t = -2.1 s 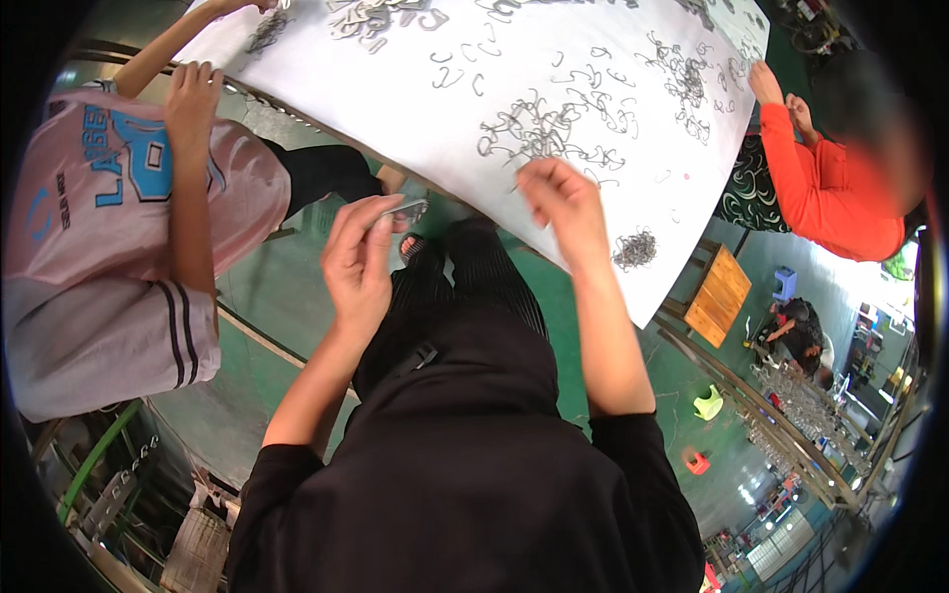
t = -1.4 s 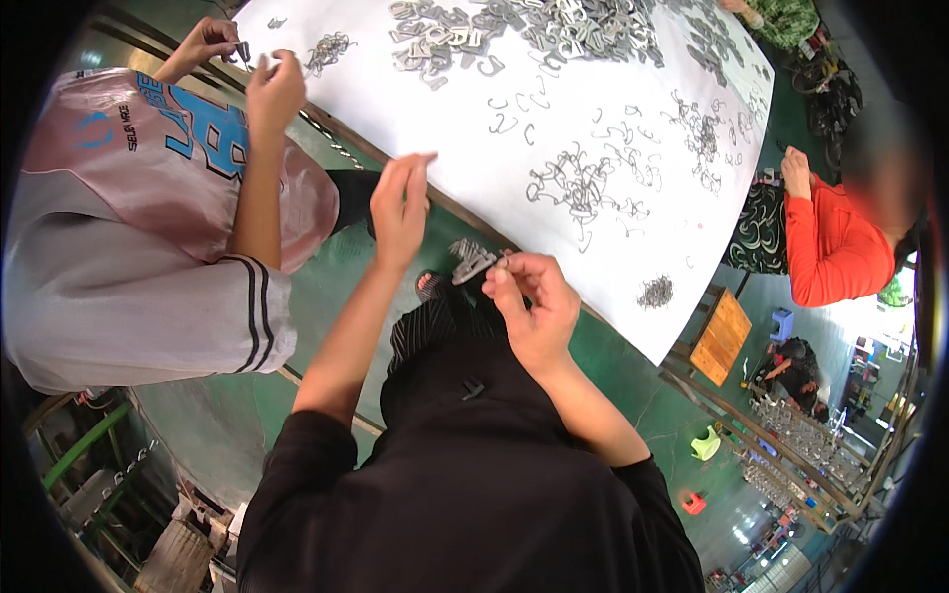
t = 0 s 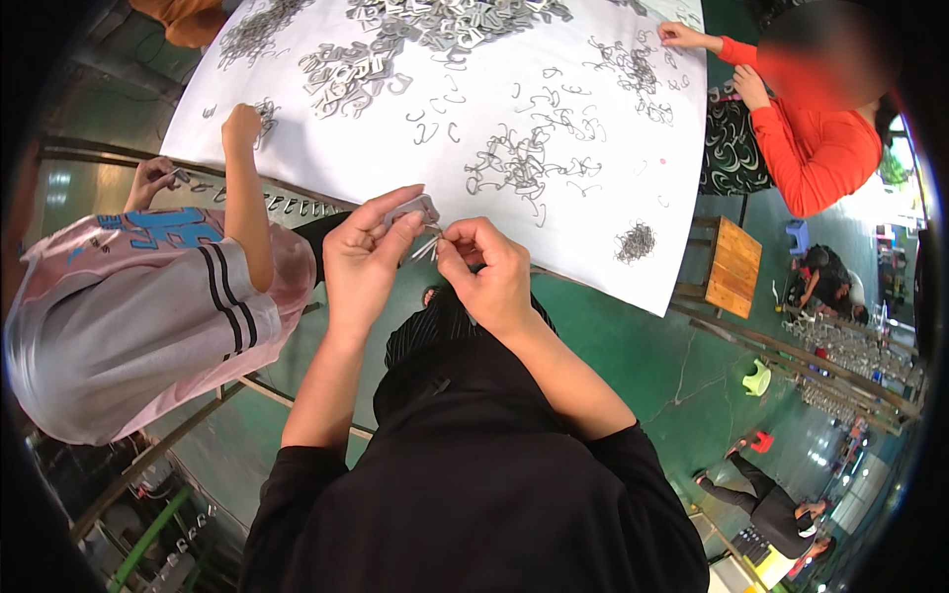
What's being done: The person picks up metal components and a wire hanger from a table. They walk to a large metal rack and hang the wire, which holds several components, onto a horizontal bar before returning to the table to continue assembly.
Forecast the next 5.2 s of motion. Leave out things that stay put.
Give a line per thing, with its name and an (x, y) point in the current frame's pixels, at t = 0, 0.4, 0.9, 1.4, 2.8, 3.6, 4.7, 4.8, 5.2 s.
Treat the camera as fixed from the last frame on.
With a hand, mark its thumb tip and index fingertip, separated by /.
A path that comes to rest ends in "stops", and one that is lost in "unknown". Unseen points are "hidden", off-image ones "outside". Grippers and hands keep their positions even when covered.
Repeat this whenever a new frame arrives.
long chain of metal buckles and wire hooks: (424, 240) (435, 235) (419, 263) (383, 341) outside outside outside outside outside
left hand: (415, 216)/(414, 186) (417, 236)/(411, 203) (379, 299)/(357, 274) (341, 399)/(321, 392) outside outside outside stops
right hand: (442, 245)/(450, 237) (496, 187)/(500, 176) (561, 96)/(566, 94) (368, 302)/(354, 280) outside unknown

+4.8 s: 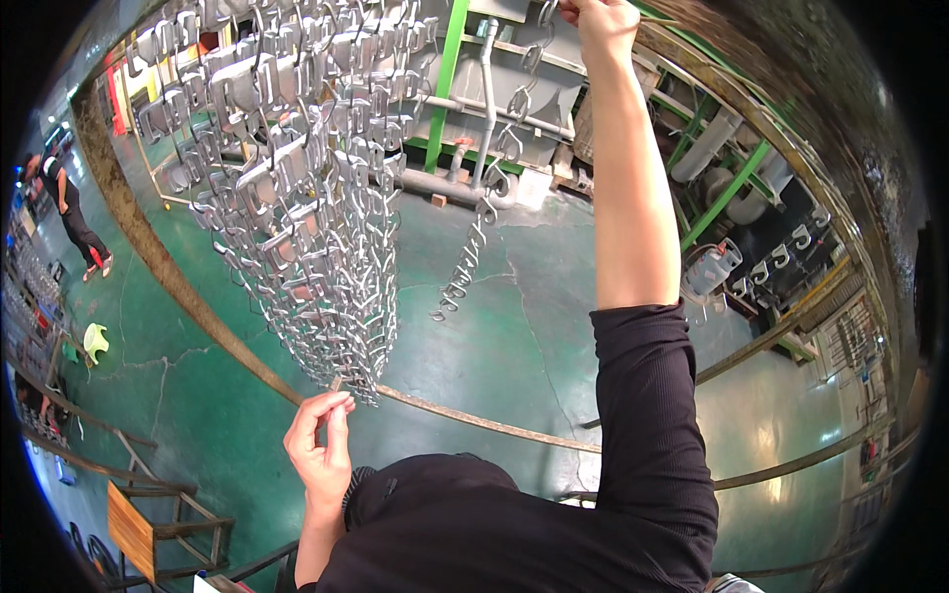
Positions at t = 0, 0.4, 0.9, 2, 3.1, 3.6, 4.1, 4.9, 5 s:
long chain of metal buckles and wire hooks: (492, 185) (504, 199) (498, 228) (481, 248) (464, 265) (465, 258) (472, 251) (458, 243) (456, 236)
left hand: (338, 408)/(342, 397) (339, 419)/(343, 409) (354, 466)/(356, 458) (352, 477)/(354, 469) (333, 483)/(336, 474) (333, 474)/(337, 467) (374, 454)/(378, 447) (450, 338)/(447, 328) (444, 331)/(438, 320)
right hand: outside outside (490, 301)/(491, 301) (446, 312)/(444, 307) (459, 332)/(463, 331) (464, 343)/(468, 340) (465, 345)/(469, 344) stops

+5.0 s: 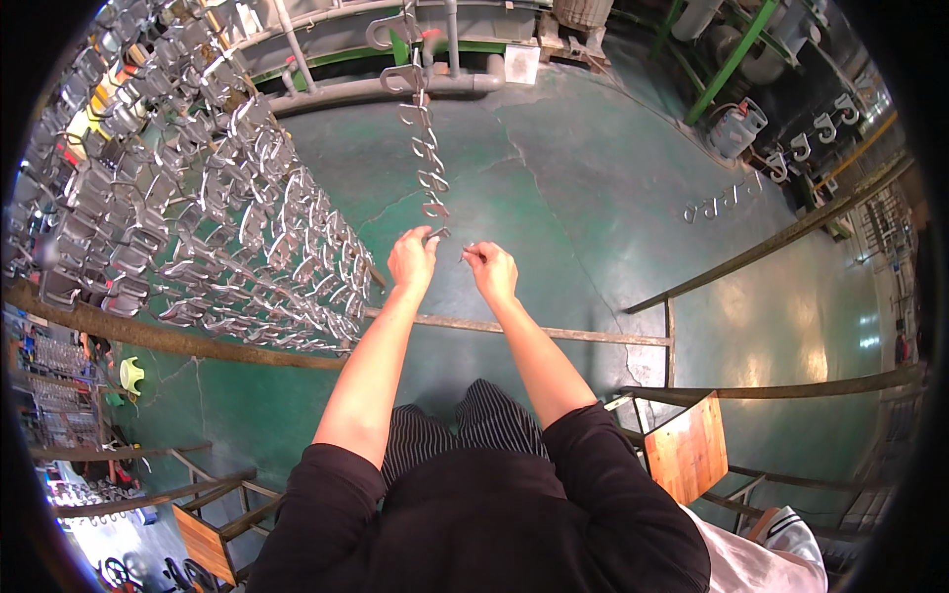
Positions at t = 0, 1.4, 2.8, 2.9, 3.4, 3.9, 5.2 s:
short chain of metal buckles and wire hooks: (437, 234) outside outside outside outside outside outside
left hand: (435, 241)/(426, 228) outside outside outside outside outside outside
right hand: (466, 254)/(471, 252) outside outside outside outside outside outside

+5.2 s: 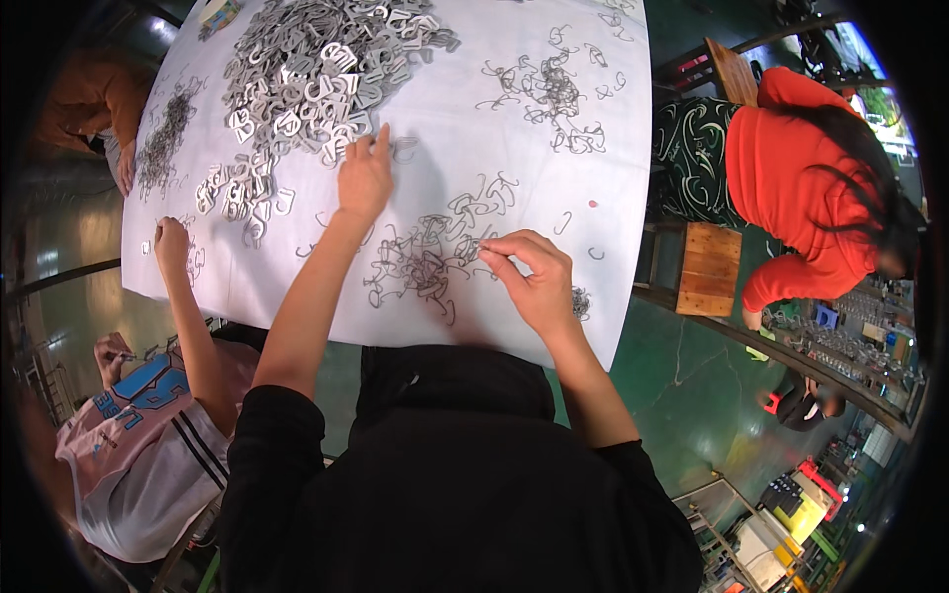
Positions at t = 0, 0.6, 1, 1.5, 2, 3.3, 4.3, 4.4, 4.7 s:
short chain of metal buckles and wire hooks: (469, 249) (472, 271) (462, 268) (465, 222) (410, 230) (412, 226) (376, 200) (379, 200) (389, 206)
left hand: (388, 150)/(385, 128) (384, 196)/(410, 223) (432, 263)/(438, 247) (449, 238)/(440, 233) (397, 241)/(394, 238) (401, 230)/(408, 203) (351, 208)/(354, 187) (353, 208)/(356, 187) (374, 210)/(379, 193)
right hand: (488, 254)/(489, 247) (494, 283)/(496, 278) (479, 269)/(480, 260) (497, 243)/(498, 226) (510, 180)/(516, 176) (443, 235)/(454, 228) (499, 197)/(505, 195) (499, 197)/(505, 196) (499, 199)/(503, 203)

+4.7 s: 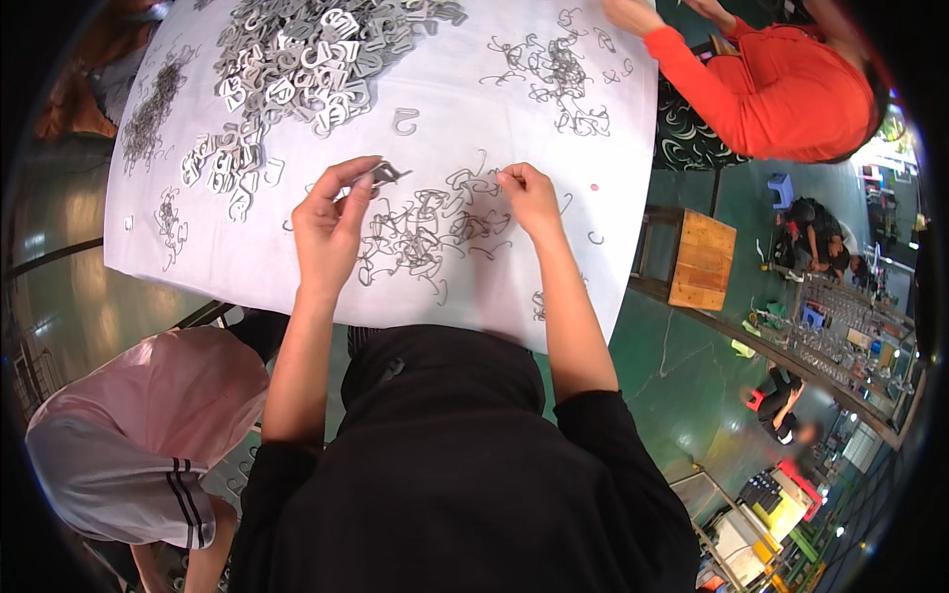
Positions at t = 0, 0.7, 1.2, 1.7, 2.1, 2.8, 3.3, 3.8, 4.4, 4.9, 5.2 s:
short chain of metal buckles and wire hooks: (384, 175) (458, 167) (490, 156) (469, 152) (439, 133) (389, 149) (401, 168) (422, 170) (449, 150) (412, 162) (403, 163)
flat gray metal hook buckle: (405, 120) (405, 120) (420, 109) (461, 126) (433, 123) (371, 138) (390, 156) (421, 165) hidden hidden hidden
left hand: (368, 179)/(374, 161) (438, 166)/(439, 151) (430, 117)/(416, 105) (472, 128)/(477, 111) (440, 129)/(447, 110) (381, 140)/(385, 120) (395, 158)/(395, 139) (430, 168)/(427, 153) (351, 122)/(331, 100) (388, 129)/(392, 107) (383, 136)/(387, 112)
right hand: (497, 176)/(501, 181) (481, 146)/(509, 139) (520, 145)/(552, 141) (493, 150)/(518, 146) (488, 153)/(492, 149) (485, 183)/(484, 176) (488, 187)/(491, 173) (459, 151)/(488, 130) (487, 143)/(516, 126) (440, 163)/(458, 152) (454, 158)/(464, 145)

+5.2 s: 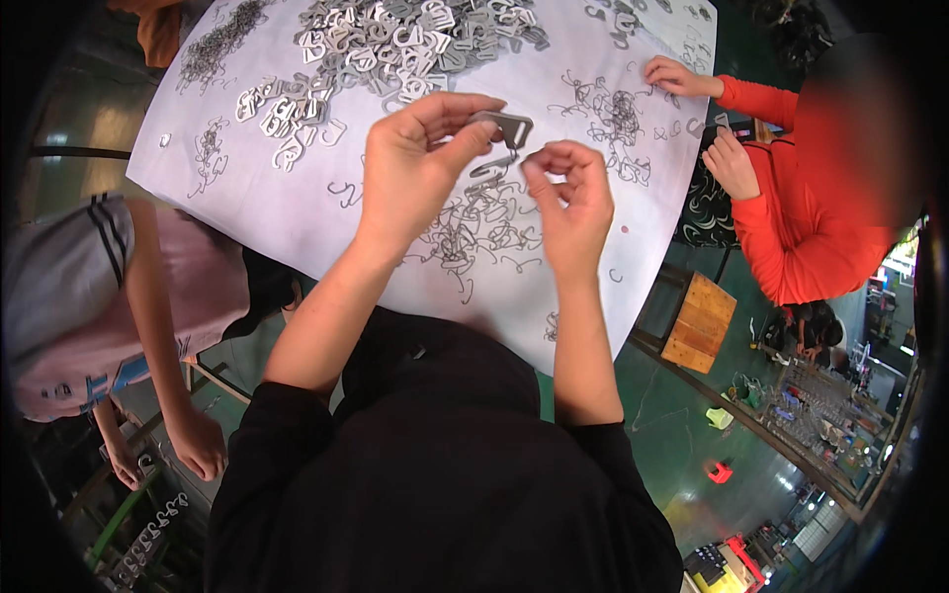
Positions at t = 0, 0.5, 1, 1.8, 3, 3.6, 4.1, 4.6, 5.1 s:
short chain of metal buckles and wire hooks: (497, 154) (482, 128) (496, 143) (548, 154) (481, 115) (475, 117) (482, 150) stops
flat gray metal hook buckle: (504, 127) (490, 107) (498, 114) hidden hidden hidden hidden hidden hidden
flat gray metal hook buckle: hidden hidden hidden hidden (488, 71) (478, 80) (516, 129) (550, 180) (564, 196)
left hand: (488, 125)/(495, 106) (471, 110)/(478, 86) (479, 122)/(487, 95) (418, 99)/(411, 83) (450, 83)/(449, 56) (442, 91)/(439, 67) (419, 61)/(426, 45) (446, 153)/(449, 145) (542, 220)/(552, 202)
right hand: (528, 167)/(538, 158) (525, 217)/(532, 215) (546, 120)/(567, 107) (587, 116)/(635, 116) (527, 200)/(531, 199) (538, 112)/(554, 109) (580, 58)/(625, 62) (595, 114)/(621, 117) (621, 178)/(640, 181)

